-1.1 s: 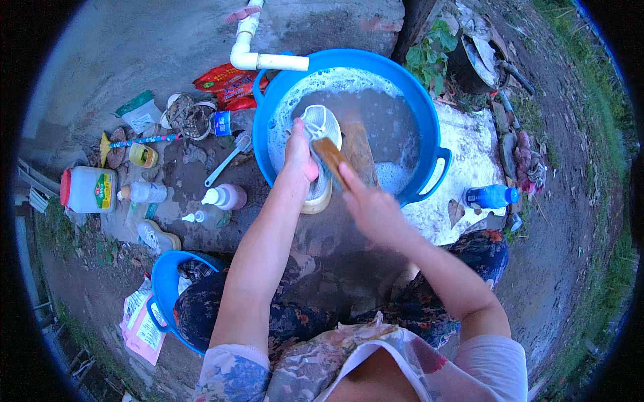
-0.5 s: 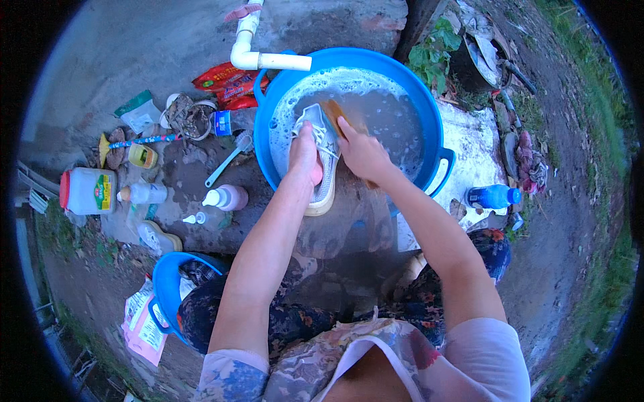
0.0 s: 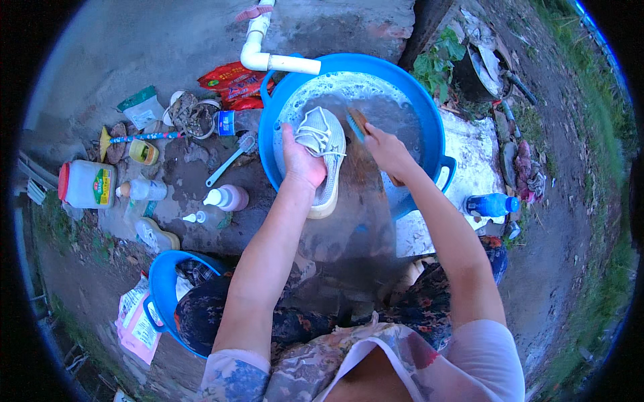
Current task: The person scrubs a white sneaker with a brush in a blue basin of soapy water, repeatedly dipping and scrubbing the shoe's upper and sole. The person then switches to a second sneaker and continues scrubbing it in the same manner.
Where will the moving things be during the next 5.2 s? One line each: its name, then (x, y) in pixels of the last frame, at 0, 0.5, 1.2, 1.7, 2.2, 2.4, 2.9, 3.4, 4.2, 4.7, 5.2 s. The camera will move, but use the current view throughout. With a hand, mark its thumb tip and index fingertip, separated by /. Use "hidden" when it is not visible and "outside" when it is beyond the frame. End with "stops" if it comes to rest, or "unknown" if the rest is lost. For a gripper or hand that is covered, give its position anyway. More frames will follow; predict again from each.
white sneaker: (323, 162) (329, 162) (333, 166) (335, 160) (324, 157) (306, 162) (323, 161) (325, 163) (329, 162) (326, 164) (345, 174)
wooden scrub brush with blue bristles: (368, 141) (365, 134) (372, 146) (372, 135) (354, 159) (336, 193) (348, 150) (352, 154) (392, 123) (348, 130) (391, 124)
left hand: (286, 123)/(321, 113) (339, 135)/(338, 129) (333, 153)/(338, 140) (331, 127)/(336, 124) (303, 121)/(318, 116) (283, 129)/(300, 123) (295, 116)/(332, 115) (295, 117)/(334, 117) (320, 130)/(331, 128) (304, 125)/(330, 127) (356, 157)/(361, 147)
right hand: (368, 137)/(367, 119) (365, 128)/(366, 108) (374, 144)/(378, 129) (367, 129)/(373, 114) (349, 152)/(360, 140) (332, 200)/(342, 179) (343, 165)/(349, 143) (348, 160)/(354, 136) (383, 119)/(391, 116) (343, 136)/(354, 127) (384, 134)/(395, 115)

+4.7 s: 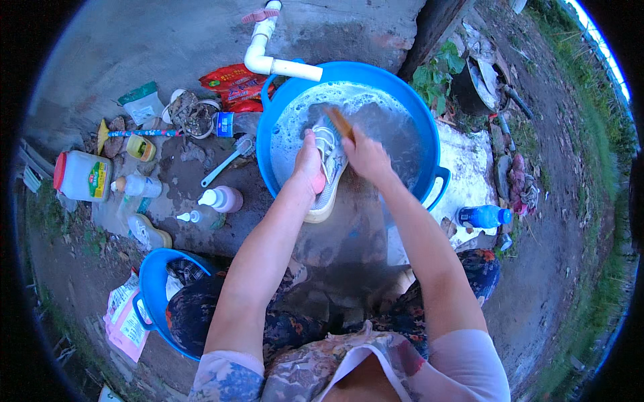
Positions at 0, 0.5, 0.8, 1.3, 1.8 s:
white sneaker: (325, 169) (344, 180) (337, 178) stops
wooden scrub brush with blue bristles: (349, 137) (391, 133) (430, 147) (419, 135) (376, 119)
left hand: (306, 129)/(331, 133) (356, 163)/(361, 155) (345, 172)/(343, 167) (351, 134)/(345, 132) (362, 128)/(357, 126)
right hand: (344, 142)/(355, 135) (384, 143)/(395, 125) (419, 149)/(430, 136) (405, 141)/(410, 136) (366, 141)/(371, 124)

